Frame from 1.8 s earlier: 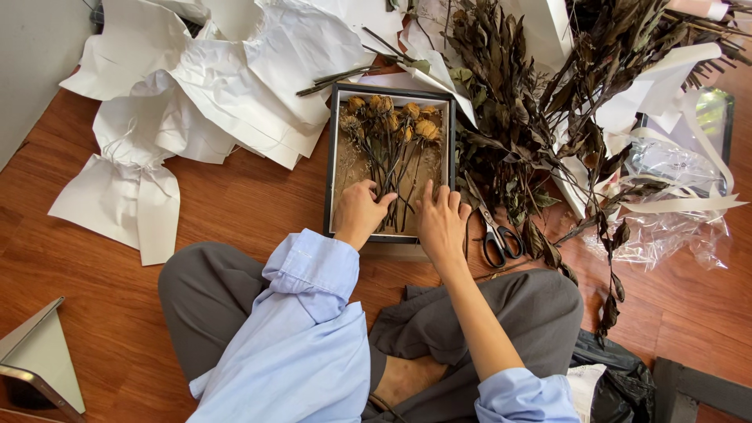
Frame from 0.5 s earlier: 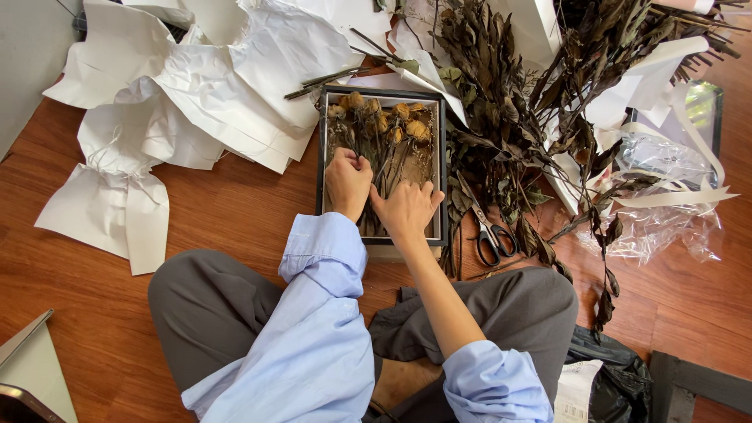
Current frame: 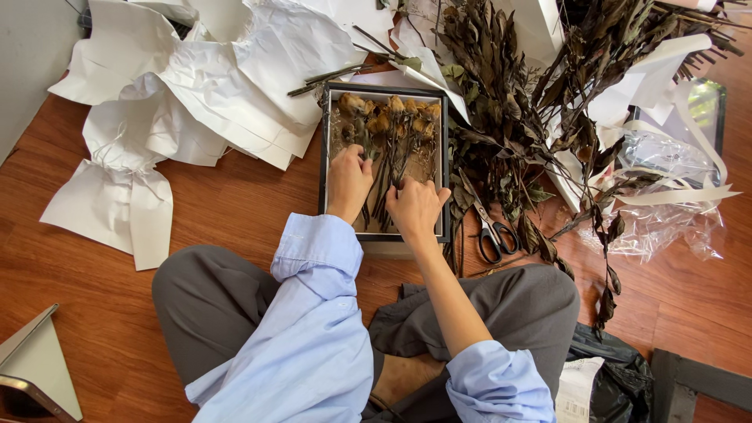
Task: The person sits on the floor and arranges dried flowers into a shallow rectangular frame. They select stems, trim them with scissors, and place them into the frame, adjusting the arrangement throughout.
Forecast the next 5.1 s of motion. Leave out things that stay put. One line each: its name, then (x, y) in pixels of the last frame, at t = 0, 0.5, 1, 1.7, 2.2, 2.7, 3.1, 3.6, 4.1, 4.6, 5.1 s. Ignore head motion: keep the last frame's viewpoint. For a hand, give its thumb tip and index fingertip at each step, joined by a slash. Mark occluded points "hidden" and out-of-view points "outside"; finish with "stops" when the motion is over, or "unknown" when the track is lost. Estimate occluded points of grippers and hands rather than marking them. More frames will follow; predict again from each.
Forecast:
left hand: (368, 160)/(362, 154) (377, 175)/(369, 179) (379, 177)/(370, 180) (384, 174)/(374, 176) (373, 175)/(368, 165) (366, 172)/(360, 162) (349, 178)/(338, 164) (349, 191)/(344, 180) (359, 188)/(346, 173) (363, 186)/(354, 179) (367, 189)/(361, 187)
right hand: (393, 188)/(403, 193) (396, 181)/(401, 183) (390, 183)/(393, 187) (399, 177)/(405, 177) (389, 178)/(396, 177) (399, 177)/(404, 175) (427, 184)/(440, 172) (413, 178)/(417, 178) (409, 189)/(412, 174) (398, 208)/(410, 188) (408, 210)/(414, 192)

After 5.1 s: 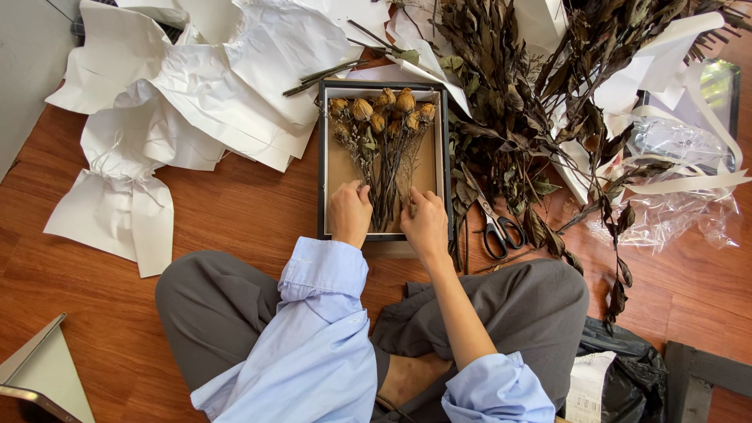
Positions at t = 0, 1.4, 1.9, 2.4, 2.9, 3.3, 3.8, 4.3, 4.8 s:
single dried yellow rose stem: (410, 141) (451, 137) (437, 185) (415, 146) (419, 136) (420, 137) (417, 140) (417, 140) hidden
left hand: (366, 186)/(360, 183) (419, 176)/(413, 163) (406, 176)/(397, 175) (402, 176)/(396, 178) (400, 190)/(404, 181) (398, 190)/(392, 180) (372, 181)/(363, 181) (358, 174)/(356, 178) (365, 183)/(351, 176)
right hand: (408, 206)/(413, 187) (446, 147)/(450, 146) (439, 200)/(443, 196) (414, 168)/(417, 168) (421, 167)/(423, 160) (414, 176)/(422, 163) (435, 160)/(436, 160) (409, 178)/(417, 180) (357, 125)/(337, 115)

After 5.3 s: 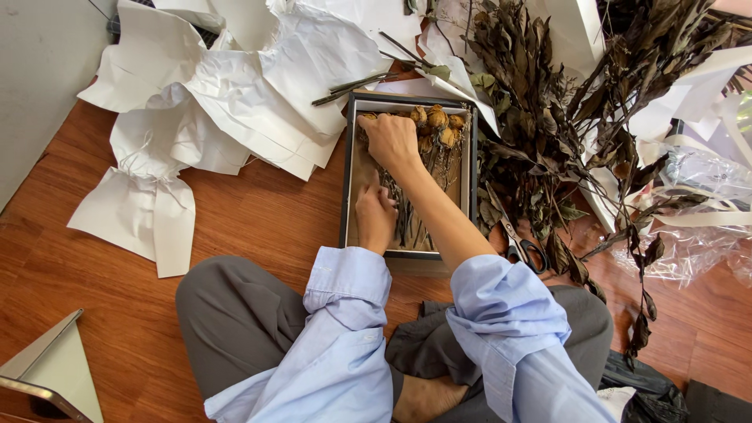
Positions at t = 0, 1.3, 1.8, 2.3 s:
left hand: (384, 192)/(378, 170) (389, 205)/(386, 196) (399, 187)/(397, 164) (412, 171)/(408, 154)
right hand: (377, 130)/(361, 121) (410, 205)/(440, 187) (430, 190)/(438, 176) (430, 155)/(436, 153)

